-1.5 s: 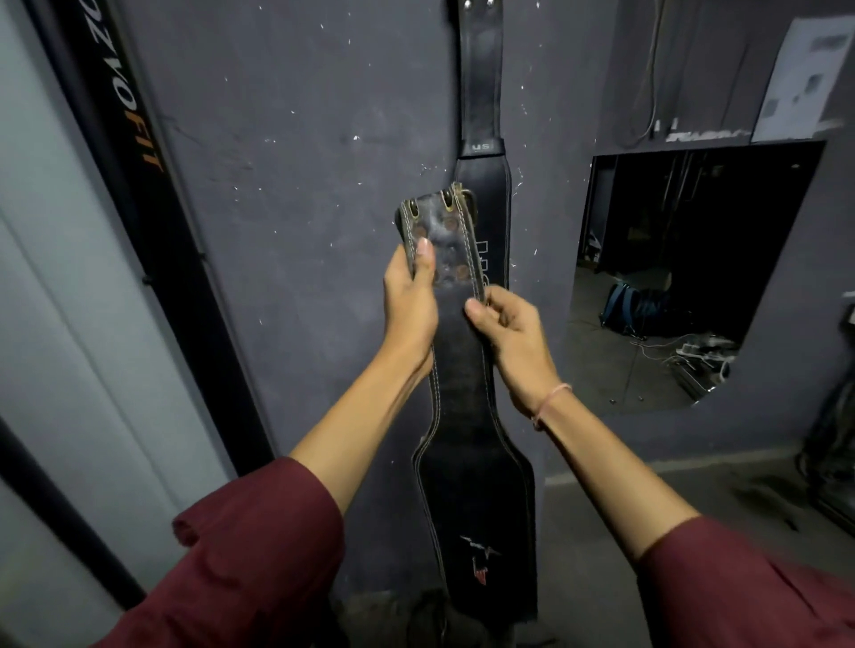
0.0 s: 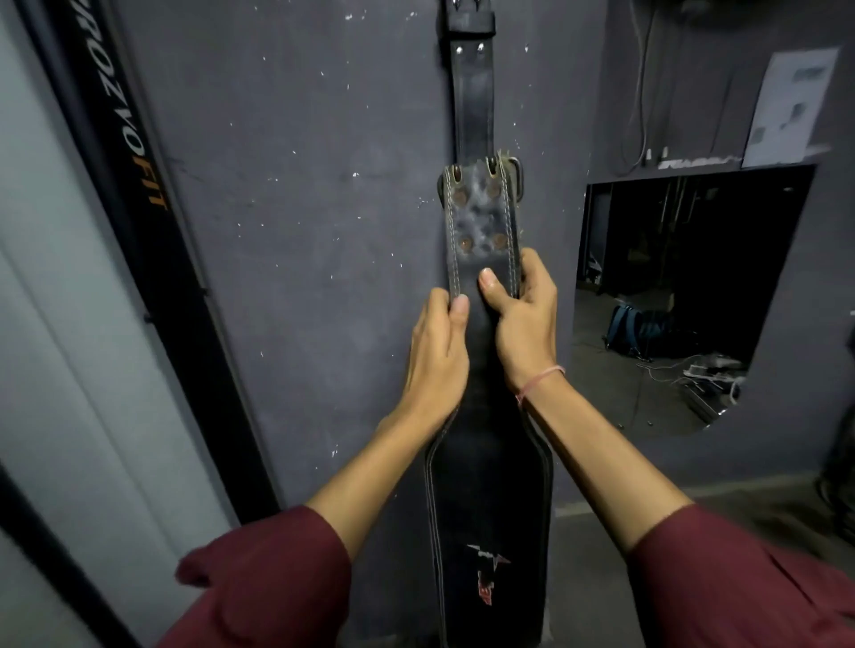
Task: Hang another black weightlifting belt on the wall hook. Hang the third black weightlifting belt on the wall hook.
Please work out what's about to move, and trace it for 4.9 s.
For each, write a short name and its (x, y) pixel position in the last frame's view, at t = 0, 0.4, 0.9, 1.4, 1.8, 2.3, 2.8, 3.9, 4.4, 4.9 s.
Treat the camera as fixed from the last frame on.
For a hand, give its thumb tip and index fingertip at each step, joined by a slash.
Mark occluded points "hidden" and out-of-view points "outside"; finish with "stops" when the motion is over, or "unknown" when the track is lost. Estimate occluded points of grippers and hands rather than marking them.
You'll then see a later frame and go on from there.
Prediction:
black leather weightlifting belt with red and white logo: (489, 521) (481, 532) (464, 543) (467, 505) (436, 431) (408, 295) (413, 198) (421, 265) stops
left hand: (458, 294)/(458, 320) (452, 207)/(473, 240) (450, 239)/(454, 237) (438, 233)/(449, 237) (375, 195)/(400, 221) (361, 51)/(379, 76) outside (391, 99)/(388, 90) (380, 319)/(389, 318) (407, 574)/(413, 573)
right hand: (481, 274)/(485, 268) (471, 304)/(476, 284) (464, 482)/(460, 444) (473, 231)/(463, 237) (446, 177)/(438, 193) (432, 39)/(425, 54) outside (412, 112)/(420, 85) (394, 339)/(400, 320) (433, 560)/(429, 545)

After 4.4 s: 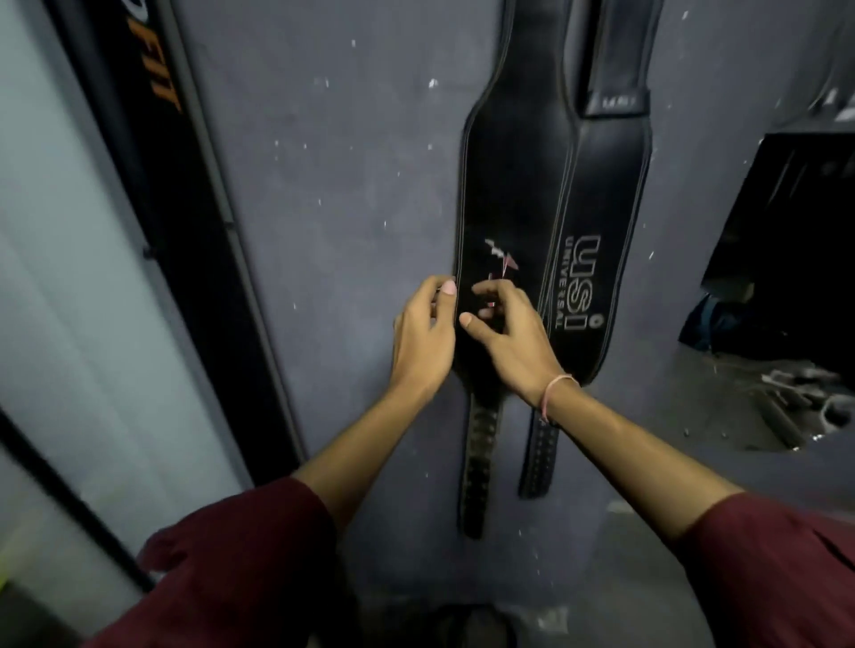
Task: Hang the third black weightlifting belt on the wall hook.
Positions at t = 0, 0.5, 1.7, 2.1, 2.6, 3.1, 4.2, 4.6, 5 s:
black USI Universal weightlifting belt: hidden outside outside outside outside outside (490, 517) (498, 429) (495, 412)
left hand: (447, 285)/(458, 284) (440, 610)/(446, 605) outside outside outside outside (475, 391)/(479, 394) (499, 252)/(496, 278) (511, 194)/(487, 255)
right hand: (463, 314)/(473, 288) (476, 605)/(472, 582) outside outside outside outside (515, 422)/(502, 413) (529, 471)/(532, 426) (504, 512)/(522, 435)

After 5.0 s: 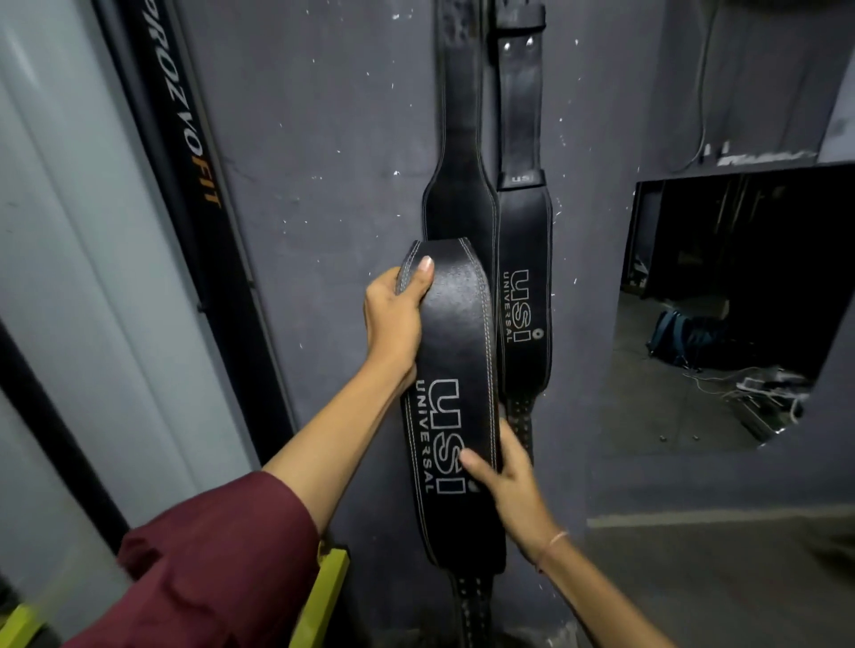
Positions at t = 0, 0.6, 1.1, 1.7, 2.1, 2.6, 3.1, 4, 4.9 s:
black USI Universal weightlifting belt: (456, 401) (461, 333) (443, 315) (442, 293) (422, 259) (409, 270) (408, 275) (438, 343) (452, 387)
left hand: (435, 256)/(432, 291) (445, 308)/(450, 306) (416, 263)/(427, 275) (426, 241)/(429, 252) (418, 314)/(416, 306) (391, 282)/(396, 304) (381, 230)/(388, 255) (387, 284)/(415, 301) (412, 263)/(419, 261)
right hand: (457, 452)/(465, 402) (469, 264)/(476, 248) (444, 419)/(479, 366) (463, 361)/(470, 328) (428, 277)/(435, 265) (436, 335)/(438, 317) (412, 305)/(423, 261) (424, 314)/(439, 285) (447, 449)/(453, 409)

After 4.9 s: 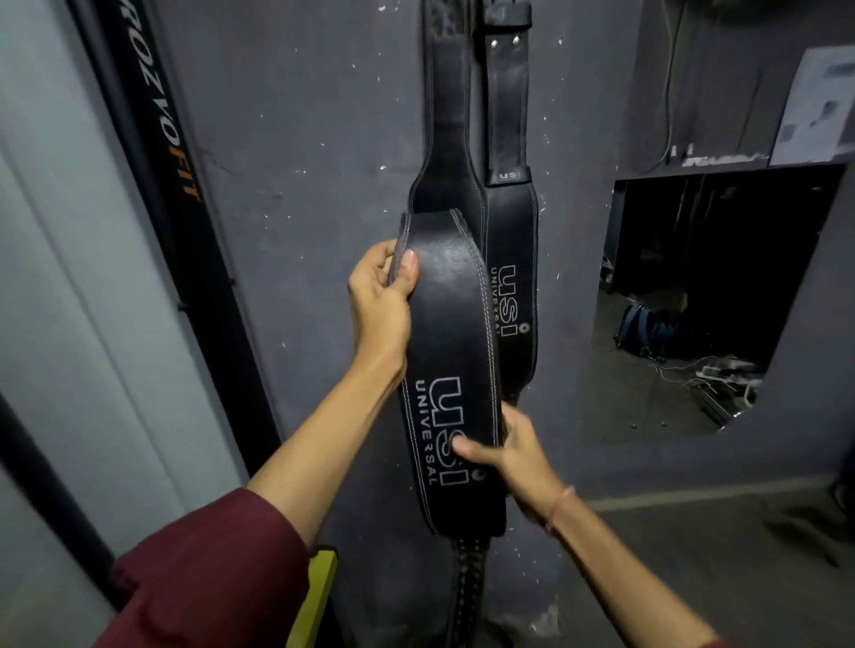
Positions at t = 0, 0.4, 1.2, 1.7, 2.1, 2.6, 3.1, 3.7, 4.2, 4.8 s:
black USI Universal weightlifting belt: (452, 381) (450, 388) (465, 424) (485, 432) (472, 483) (453, 500) (475, 479) (490, 519) (472, 514) (468, 532)
left hand: (415, 257)/(422, 255) (427, 247)/(430, 259) (438, 293)/(442, 322) (453, 251)/(449, 253) (413, 210)/(432, 239) (425, 234)/(454, 247) (477, 356)/(456, 360) (425, 194)/(458, 222) (418, 207)/(436, 228) (436, 240)/(451, 247)
right hand: (451, 442)/(454, 402) (436, 355)/(451, 298) (458, 310)/(463, 278) (467, 278)/(459, 272) (458, 298)/(457, 280) (470, 275)/(452, 287) (487, 205)/(496, 241) (479, 279)/(477, 301) (467, 421)/(461, 406) (476, 222)/(472, 234)

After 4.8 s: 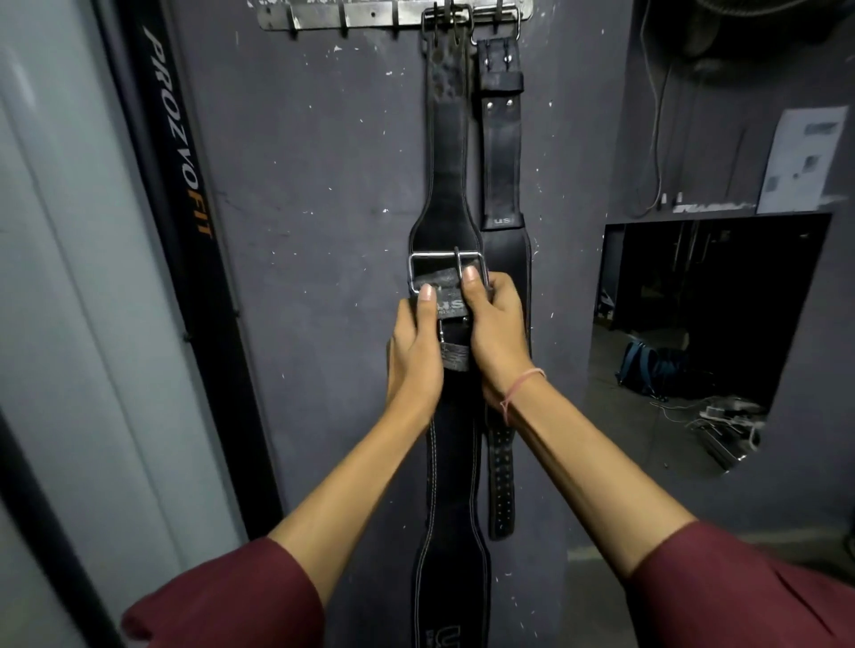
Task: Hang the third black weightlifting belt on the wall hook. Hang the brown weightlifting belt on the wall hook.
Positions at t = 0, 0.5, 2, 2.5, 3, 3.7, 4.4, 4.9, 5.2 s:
black USI Universal weightlifting belt: (453, 575) (466, 570) (409, 307) (407, 233) (411, 240) (412, 313) stops
left hand: (427, 285)/(443, 291) (404, 279)/(407, 284) (352, 106)/(373, 129) (363, 0)/(372, 25) (363, 26)/(378, 54) (375, 176)/(375, 161) (349, 418)/(360, 414) outside outside
right hand: (465, 270)/(462, 280) (464, 277)/(469, 268) (407, 125)/(403, 142) (416, 18)/(420, 15) (416, 39)/(417, 32) (421, 177)/(434, 156) (383, 411)/(382, 402) outside outside

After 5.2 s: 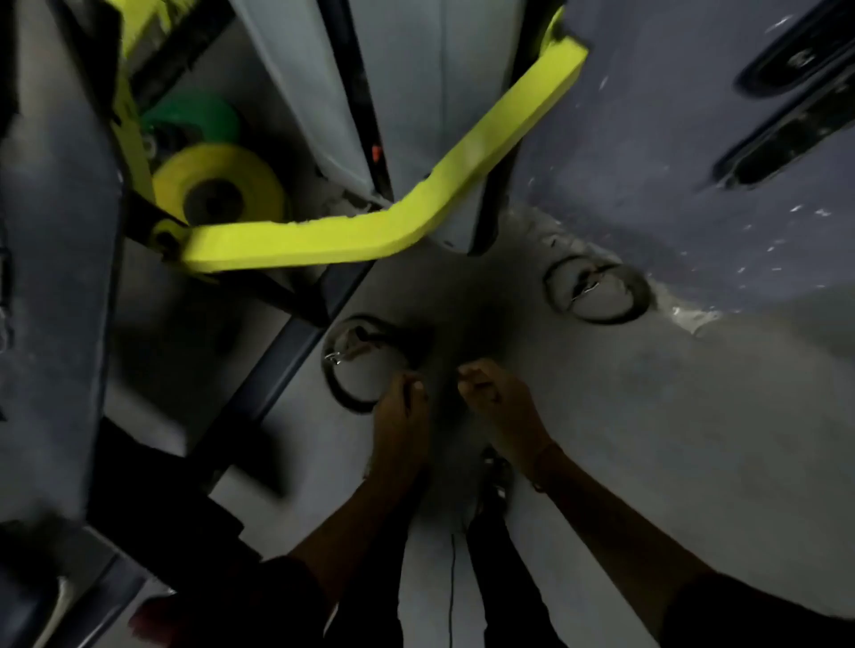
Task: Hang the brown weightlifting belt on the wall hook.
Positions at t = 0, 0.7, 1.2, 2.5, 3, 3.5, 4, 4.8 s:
brown suede weightlifting belt: (367, 361) (356, 361) (361, 363) (721, 259) hidden hidden hidden hidden
left hand: (416, 385)/(427, 386) (362, 357)/(359, 355) (371, 362)/(373, 367) outside/(805, 69) unknown
right hand: (466, 386)/(462, 379) (374, 356)/(374, 339) (376, 371)/(376, 362) (836, 180)/(843, 155) unknown

